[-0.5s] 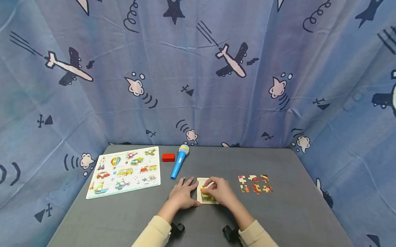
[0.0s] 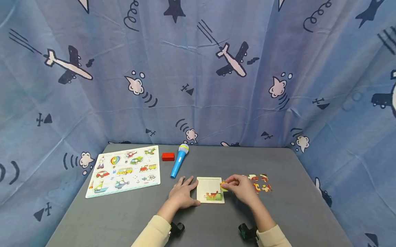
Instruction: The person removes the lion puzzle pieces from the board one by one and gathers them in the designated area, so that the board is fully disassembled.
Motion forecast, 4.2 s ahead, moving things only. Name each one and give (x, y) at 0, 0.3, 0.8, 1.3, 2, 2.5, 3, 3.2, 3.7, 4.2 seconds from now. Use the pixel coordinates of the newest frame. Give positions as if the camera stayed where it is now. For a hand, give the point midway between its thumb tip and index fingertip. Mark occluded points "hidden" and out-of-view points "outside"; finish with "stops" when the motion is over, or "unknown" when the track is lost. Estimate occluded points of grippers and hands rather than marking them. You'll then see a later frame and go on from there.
yellow-orange lion puzzle corner piece: (224, 187) (236, 189) (246, 195) stops
orange-green lion puzzle edge piece: (210, 196) (210, 196) (210, 196) (210, 196) (210, 196) (210, 196) (210, 195) (210, 195) (213, 191) (242, 192)
right hand: (230, 184) (243, 186) (252, 193) (252, 194) (238, 180) (222, 187) (214, 195) (214, 196) (219, 190) (248, 188)

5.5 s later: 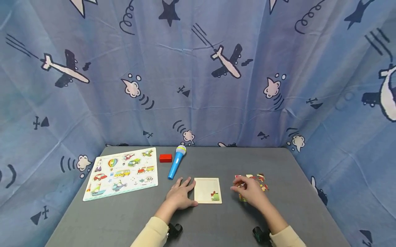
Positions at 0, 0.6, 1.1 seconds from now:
right hand: (239, 185) (220, 194) (220, 193)

